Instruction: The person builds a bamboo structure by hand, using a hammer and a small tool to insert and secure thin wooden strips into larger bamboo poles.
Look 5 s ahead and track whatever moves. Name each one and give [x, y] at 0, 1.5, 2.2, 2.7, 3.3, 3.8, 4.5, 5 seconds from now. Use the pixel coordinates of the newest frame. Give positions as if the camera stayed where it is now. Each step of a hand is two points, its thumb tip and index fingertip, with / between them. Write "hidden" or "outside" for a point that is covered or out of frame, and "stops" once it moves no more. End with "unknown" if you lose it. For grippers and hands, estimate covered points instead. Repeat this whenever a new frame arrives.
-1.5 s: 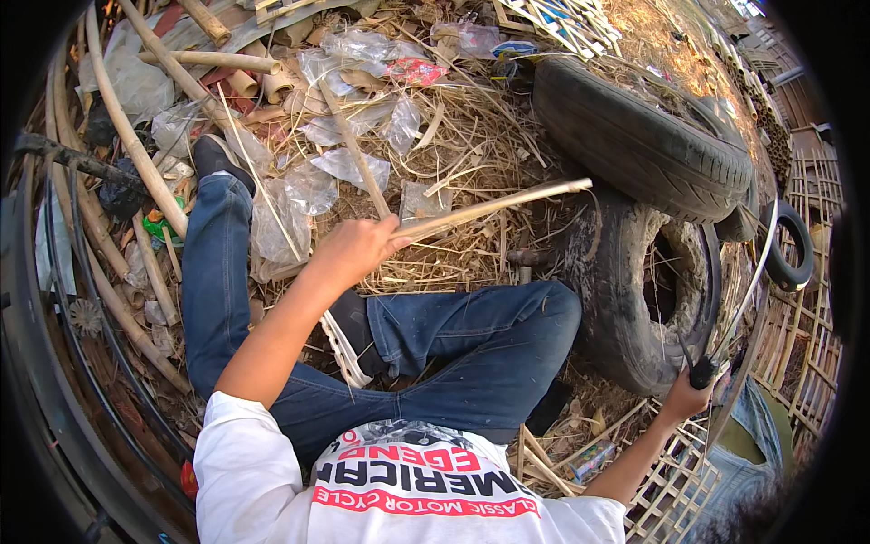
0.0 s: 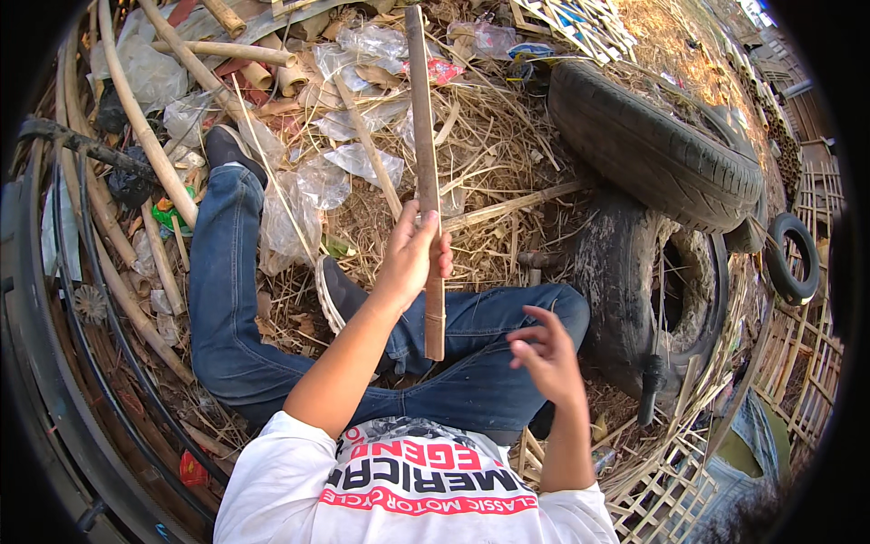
loose bamboo slat: [427, 184] [516, 203] [496, 351] [416, 166] [410, 161] [404, 148] [405, 155] [417, 161]
L-shaped bamboo frame: [483, 214] [458, 196] [439, 176] [446, 189] [465, 206] [467, 213] [465, 232] [462, 236]
left hand: [434, 211]/[443, 208] [392, 177]/[393, 180] [368, 140]/[371, 149] [366, 186]/[372, 183] [387, 214]/[392, 206] [394, 224]/[398, 221] [373, 239]/[382, 239] [369, 228]/[381, 238]
right hand: [513, 343]/[522, 315] [530, 357]/[519, 347] [585, 469]/[575, 458] [453, 235]/[445, 242] [455, 240]/[457, 234] [452, 221]/[446, 228] [444, 231]/[436, 225] [444, 237]/[443, 225]

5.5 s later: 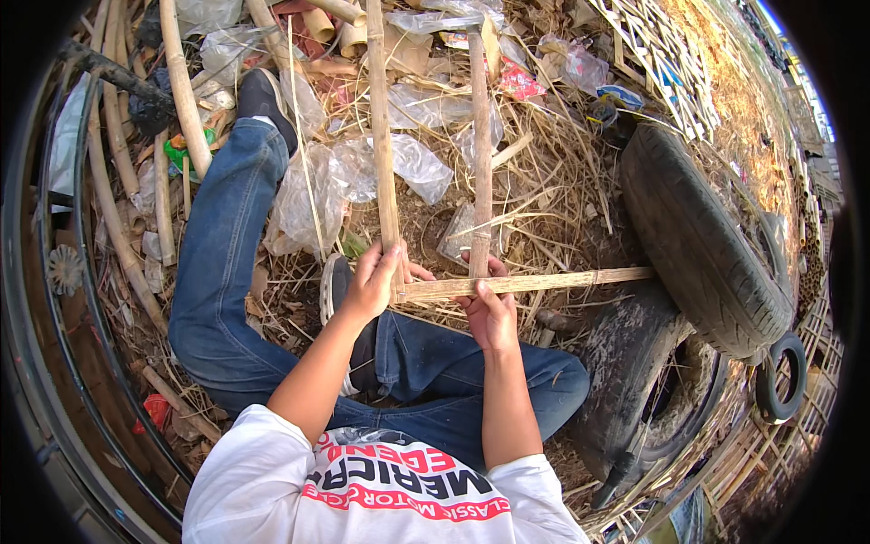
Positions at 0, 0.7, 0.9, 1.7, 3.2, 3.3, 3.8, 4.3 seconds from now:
loose bamboo slat: [483, 152] [484, 157] [486, 158] [482, 155] [433, 147] [433, 147] [441, 142] [470, 141]
L-shaped bamboo frame: [492, 286] [488, 262] [486, 261] [485, 271] [466, 263] [463, 264] [466, 268] [475, 255]
left hand: [392, 244]/[404, 253] [391, 211]/[402, 227] [394, 211]/[402, 225] [396, 219]/[400, 234] [377, 213]/[383, 227] [375, 214]/[381, 228] [383, 216]/[389, 233] [381, 195]/[392, 212]
right hand: [479, 280]/[481, 254] [488, 276]/[484, 240] [490, 268]/[484, 241] [485, 266]/[483, 254] [472, 277]/[470, 272] [473, 285]/[473, 278] [454, 204]/[467, 206] [485, 183]/[482, 187]

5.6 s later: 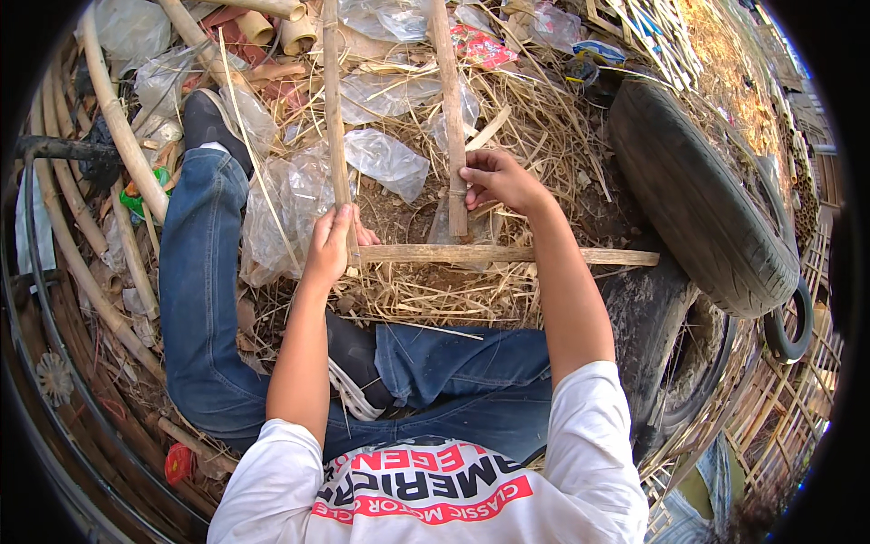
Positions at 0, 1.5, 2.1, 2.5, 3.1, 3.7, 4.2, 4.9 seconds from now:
left hand: [342, 205]/[360, 218] [375, 208]/[372, 214] [383, 216]/[376, 215] [399, 215]/[365, 181] [448, 262]/[431, 234] [450, 259]/[430, 229] [462, 269]/[431, 227] [463, 257]/[426, 225]
right hand: [459, 171]/[457, 171] [472, 199]/[481, 177] [464, 248]/[468, 228] [461, 247]/[468, 231] [461, 254]/[466, 230] [461, 254]/[469, 220] [454, 204]/[475, 198] [465, 201]/[472, 191]

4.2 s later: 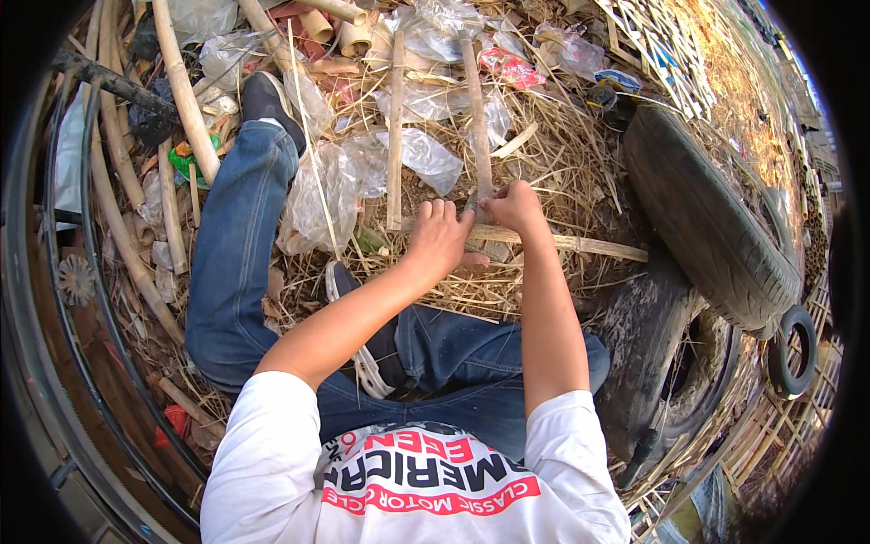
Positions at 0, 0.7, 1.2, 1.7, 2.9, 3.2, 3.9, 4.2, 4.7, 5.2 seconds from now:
left hand: [484, 260]/[460, 219] [486, 251]/[455, 218] [488, 245]/[456, 215] [494, 252]/[459, 219] [485, 254]/[488, 188] stops
right hand: [482, 203]/[501, 201] [492, 200]/[498, 193] [486, 201]/[493, 192] [490, 226]/[495, 191] [489, 235]/[494, 198] stops

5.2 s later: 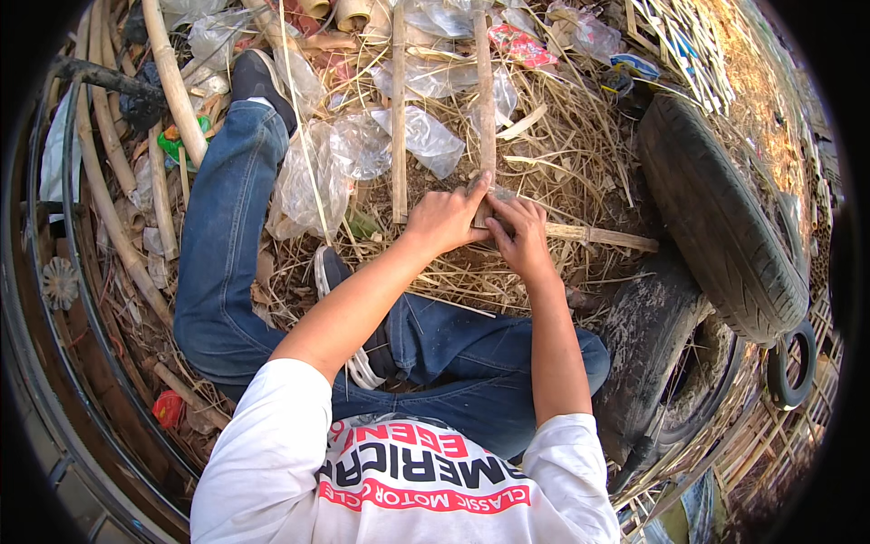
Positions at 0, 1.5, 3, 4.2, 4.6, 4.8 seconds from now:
L-shaped bamboo frame: [489, 226] [496, 221] hidden hidden [507, 217] [503, 217]
right hand: [489, 222]/[490, 196] [564, 263]/[585, 240] [531, 410]/[538, 404] [522, 388]/[527, 383] [538, 398]/[549, 392] [585, 362]/[587, 362]

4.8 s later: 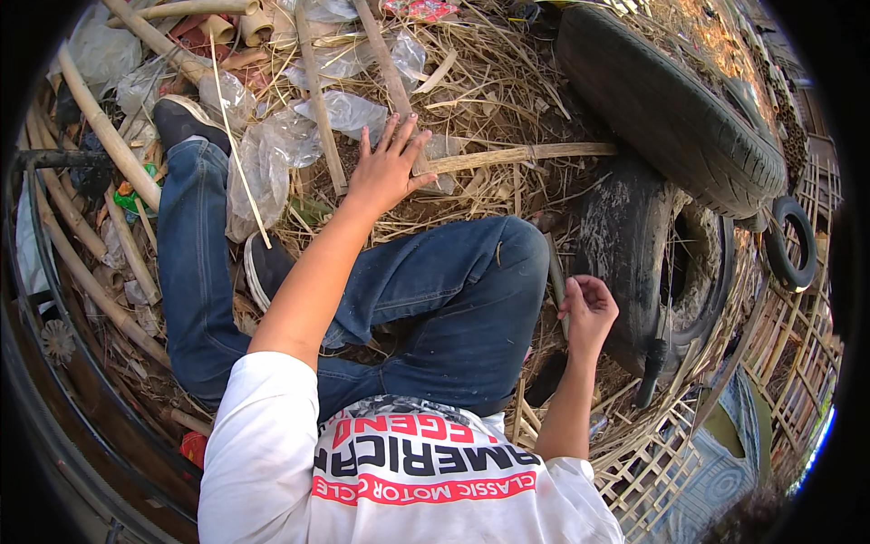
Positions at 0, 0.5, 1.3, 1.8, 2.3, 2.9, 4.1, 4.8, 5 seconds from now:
hammer: [556, 272] hidden hidden hidden hidden hidden [558, 274] [565, 273] [579, 263]
left hand: [433, 177]/[423, 131] [438, 185]/[433, 135] [441, 190]/[433, 133] [435, 188]/[435, 134] [433, 181]/[423, 164] [430, 178]/[424, 170] stops
right hand: [566, 279]/[569, 279] [439, 166]/[440, 165] [432, 168]/[436, 157] [430, 167]/[431, 164] [437, 173]/[432, 165] [442, 177]/[432, 165] [551, 289]/[566, 269] [567, 275]/[567, 284] [576, 269]/[575, 279]

